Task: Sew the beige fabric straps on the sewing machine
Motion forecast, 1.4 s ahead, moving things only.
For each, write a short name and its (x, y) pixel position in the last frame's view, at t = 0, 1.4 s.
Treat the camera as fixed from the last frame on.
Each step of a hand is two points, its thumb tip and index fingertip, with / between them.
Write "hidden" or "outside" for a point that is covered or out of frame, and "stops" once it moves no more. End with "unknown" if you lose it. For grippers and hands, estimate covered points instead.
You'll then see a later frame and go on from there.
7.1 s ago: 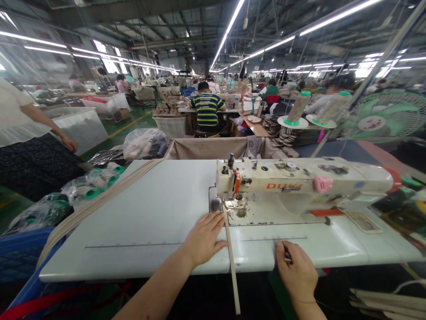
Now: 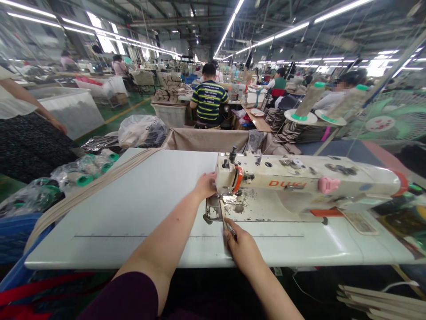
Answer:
beige fabric strap: (216, 171) (197, 170)
left hand: (219, 187)/(223, 178) (202, 184)/(202, 188)

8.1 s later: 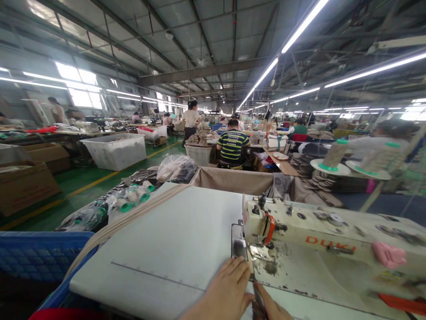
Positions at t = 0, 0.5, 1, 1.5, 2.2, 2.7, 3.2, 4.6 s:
beige fabric strap: (251, 268) (249, 264) hidden hidden hidden (230, 211) (228, 213) (210, 233)
left hand: (256, 299)/(254, 266) (253, 293)/(253, 265) (248, 279)/(249, 259) (248, 274)/(249, 256) (242, 241)/(247, 239) (243, 242)/(246, 240) (240, 250)/(241, 252) (251, 300)/(251, 280)

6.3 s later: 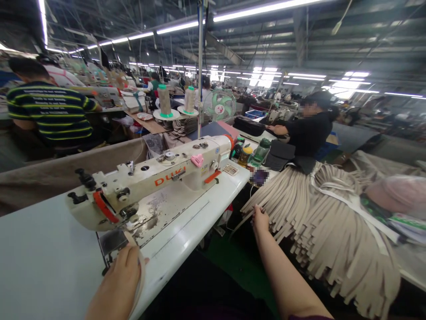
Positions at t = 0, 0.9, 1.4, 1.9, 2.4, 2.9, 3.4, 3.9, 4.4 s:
beige fabric strap: (140, 276) (152, 297) (145, 281) (146, 259) (136, 248) (130, 242) (111, 225) (103, 216) (90, 200)
beige fabric strap: (253, 212) (231, 204) (185, 225) (182, 224) (178, 228) stops
small dark thread snips: hidden hidden (197, 232) (194, 222) (190, 223) (191, 222) (191, 222) (190, 223) (190, 225)
left hand: (142, 257)/(143, 249) (138, 257)/(142, 247) (135, 252)/(139, 245) (134, 255)/(139, 246) (128, 259)/(139, 243) (129, 258)/(139, 244) (132, 254)/(138, 246) (127, 258)/(137, 244) (124, 249)/(128, 237)
right hand: (254, 204)/(251, 209) (225, 209)/(227, 211) (186, 235)/(188, 225) (179, 227)/(183, 220) (174, 229)/(178, 225) stops

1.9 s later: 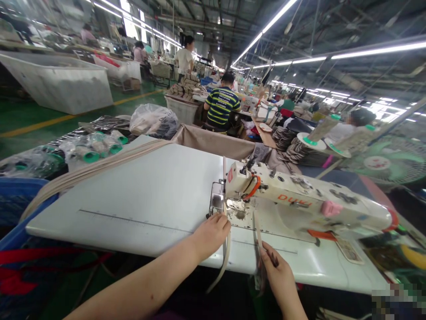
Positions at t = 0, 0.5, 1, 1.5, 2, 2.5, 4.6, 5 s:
beige fabric strap: (227, 240) (226, 225) (226, 217) (224, 195) (224, 186) (225, 171) (223, 169) (211, 170)
beige fabric strap: (259, 244) (260, 247) (261, 246) (260, 244) (260, 245) (260, 245) (227, 228) (229, 223)
small dark thread snips: (272, 258) (274, 257) (276, 258) (275, 256) (274, 257) (274, 259) (235, 239) (236, 238)
left hand: (223, 228)/(228, 225) (219, 226)/(229, 224) (221, 227)/(229, 224) (223, 226)/(228, 225) (219, 225)/(227, 223) (220, 217)/(225, 212) (220, 185)/(223, 182) (213, 183)/(210, 187)
right hand: (260, 247)/(258, 241) (262, 246)/(257, 242) (261, 246)/(257, 242) (261, 246)/(258, 242) (261, 246)/(258, 242) (261, 246)/(257, 243) (231, 236)/(229, 224) (230, 231)/(228, 229)

